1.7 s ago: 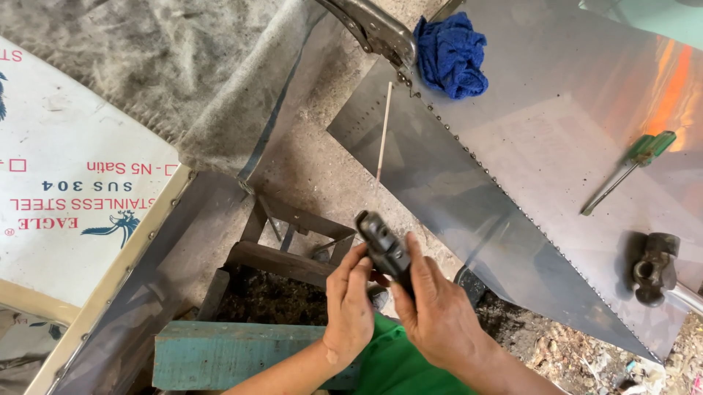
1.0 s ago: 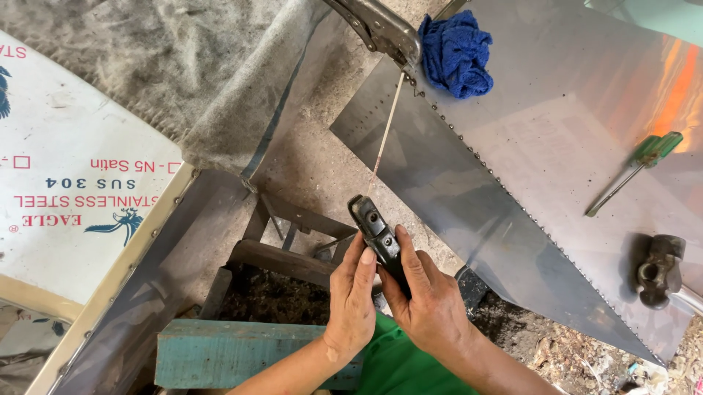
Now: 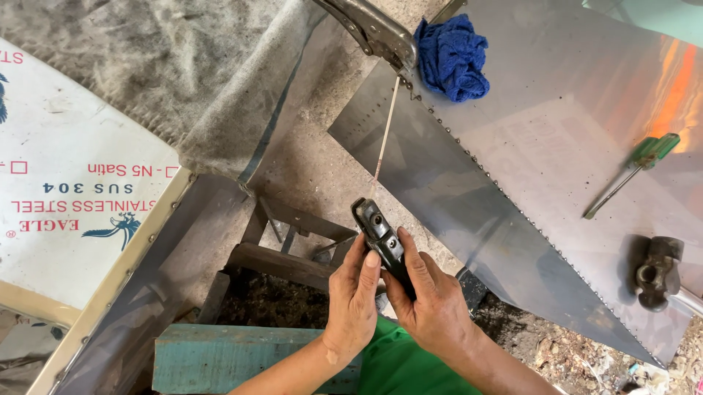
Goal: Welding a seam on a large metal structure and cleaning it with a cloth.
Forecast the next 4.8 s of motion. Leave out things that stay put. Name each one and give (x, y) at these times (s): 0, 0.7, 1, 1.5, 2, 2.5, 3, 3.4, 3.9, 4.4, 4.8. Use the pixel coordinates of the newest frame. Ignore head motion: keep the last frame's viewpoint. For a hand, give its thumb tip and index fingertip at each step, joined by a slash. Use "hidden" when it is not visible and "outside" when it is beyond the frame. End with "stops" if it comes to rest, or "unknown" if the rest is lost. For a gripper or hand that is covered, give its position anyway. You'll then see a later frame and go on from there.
black electrode holder with welding rod: (380, 235) (386, 237) (386, 237) (396, 234) (390, 245) (391, 236) (388, 241) (387, 243) (387, 257) (383, 253) (394, 259)
left hand: (372, 254)/(378, 230) (379, 256)/(378, 233) (381, 257)/(381, 236) (385, 258)/(384, 236) (381, 267)/(382, 241) (384, 258)/(382, 235) (384, 262)/(387, 240) (382, 266)/(379, 241) (382, 277)/(381, 253) (379, 274)/(380, 250) (382, 280)/(377, 254)
right hand: (387, 278)/(406, 227) (392, 278)/(411, 230) (392, 280)/(410, 230) (400, 276)/(418, 228) (399, 286)/(417, 237) (397, 278)/(415, 229) (397, 281)/(412, 235) (395, 285)/(413, 234) (397, 294)/(411, 246) (395, 290)/(406, 242) (403, 292)/(411, 245)

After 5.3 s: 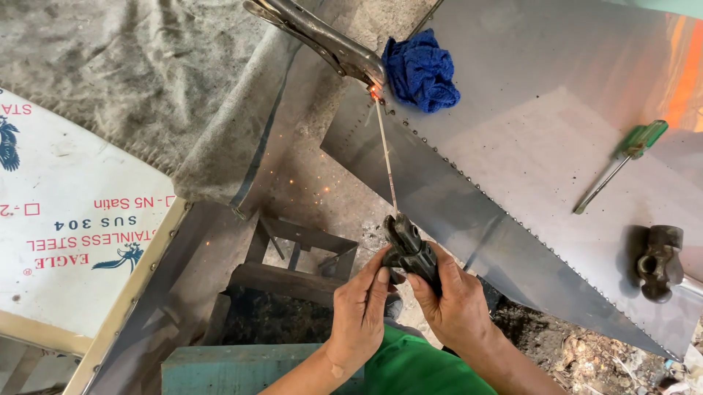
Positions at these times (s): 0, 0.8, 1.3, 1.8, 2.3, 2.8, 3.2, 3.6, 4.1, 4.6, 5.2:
black electrode holder with welding rod: (412, 249) (415, 248) (414, 251) (415, 254) (413, 256) (408, 256) (406, 262) (408, 262) (408, 267) (404, 269) (407, 273)
left hand: (384, 272)/(389, 246) (387, 270)/(392, 245) (386, 273)/(391, 249) (385, 276)/(391, 252) (384, 277)/(391, 254) (382, 277)/(387, 253) (379, 283)/(385, 259) (380, 285)/(385, 260) (381, 289)/(387, 264) stops
right hand: (412, 276)/(427, 242) (414, 273)/(429, 240) (414, 276)/(429, 242) (415, 281)/(430, 248) (413, 280)/(428, 248) (410, 281)/(425, 248) (409, 287)/(422, 255) (409, 284)/(422, 251) (409, 292)/(423, 259) (407, 295)/(421, 264) (408, 299)/(418, 267)

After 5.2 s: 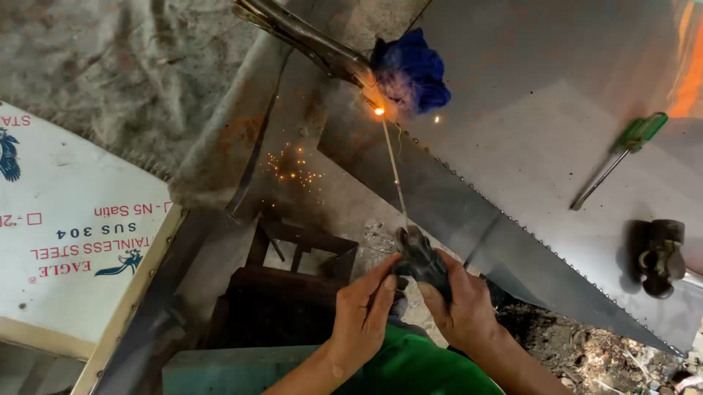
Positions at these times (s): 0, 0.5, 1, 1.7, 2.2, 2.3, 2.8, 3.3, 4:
black electrode holder with welding rod: (418, 259) (463, 258) (483, 255) (477, 263) (470, 260) (468, 260) (465, 261) (458, 264) (455, 270)
blue cloth: (411, 72) (411, 72) (320, 53) (317, 27) (313, 25) (310, 25) (316, 31) (320, 30) (327, 31)
left hand: (390, 280)/(396, 255) (394, 75)/(395, 30) (300, 52)/(285, 33) (312, 35)/(280, 6) (304, 29)/(280, 14) (302, 29)/(280, 20) (306, 34)/(282, 15) (312, 31)/(290, 16) (318, 33)/(299, 24)
right hand: (424, 286)/(435, 252) (461, 282)/(462, 259) (476, 277)/(475, 268) (472, 283)/(468, 275) (466, 280)/(461, 274) (464, 281)/(459, 275) (460, 283)/(456, 276) (453, 286)/(449, 280) (449, 292)/(445, 286)

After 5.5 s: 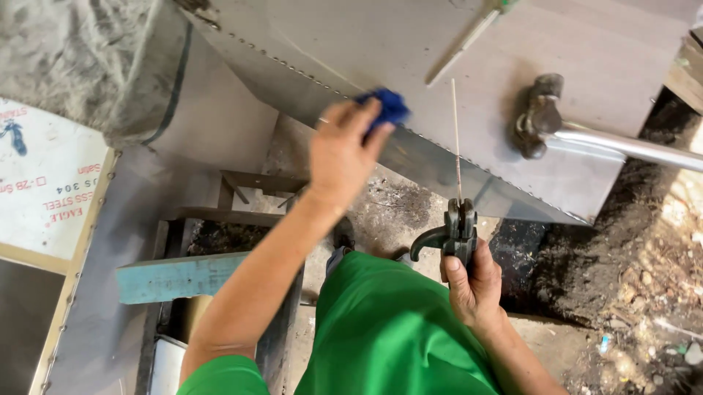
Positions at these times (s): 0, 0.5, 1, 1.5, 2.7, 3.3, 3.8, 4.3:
black electrode holder with welding rod: (459, 234) (483, 261) (589, 282) (622, 296) (660, 268) (611, 236) (645, 221) (604, 199)
blue cloth: (382, 110) (320, 116) (289, 71) (309, 58) (308, 256) stops
green-handled screwdriver: (483, 24) (483, 24) (483, 24) (483, 24) (483, 24) (483, 24) (483, 24) (310, 289)
left hand: (390, 125)/(374, 102) (340, 123)/(329, 102) (311, 79)/(299, 57) (325, 69)/(312, 50) (449, 246)/(422, 179) (321, 213)/(295, 193) (258, 279)/(250, 253) (326, 298)/(312, 279)
right hand: (449, 256)/(452, 249) (460, 273)/(500, 252) (549, 281)/(571, 263) (581, 296)/(599, 280) (620, 278)/(627, 261) (591, 266)/(599, 253) (627, 253)/(623, 228) (600, 230)/(596, 219)

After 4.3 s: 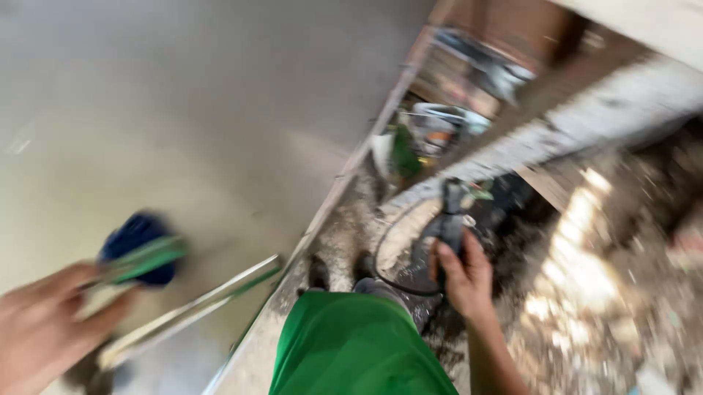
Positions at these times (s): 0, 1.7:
black electrode holder with welding rod: (449, 219) outside
right hand: (443, 246)/(441, 237) outside

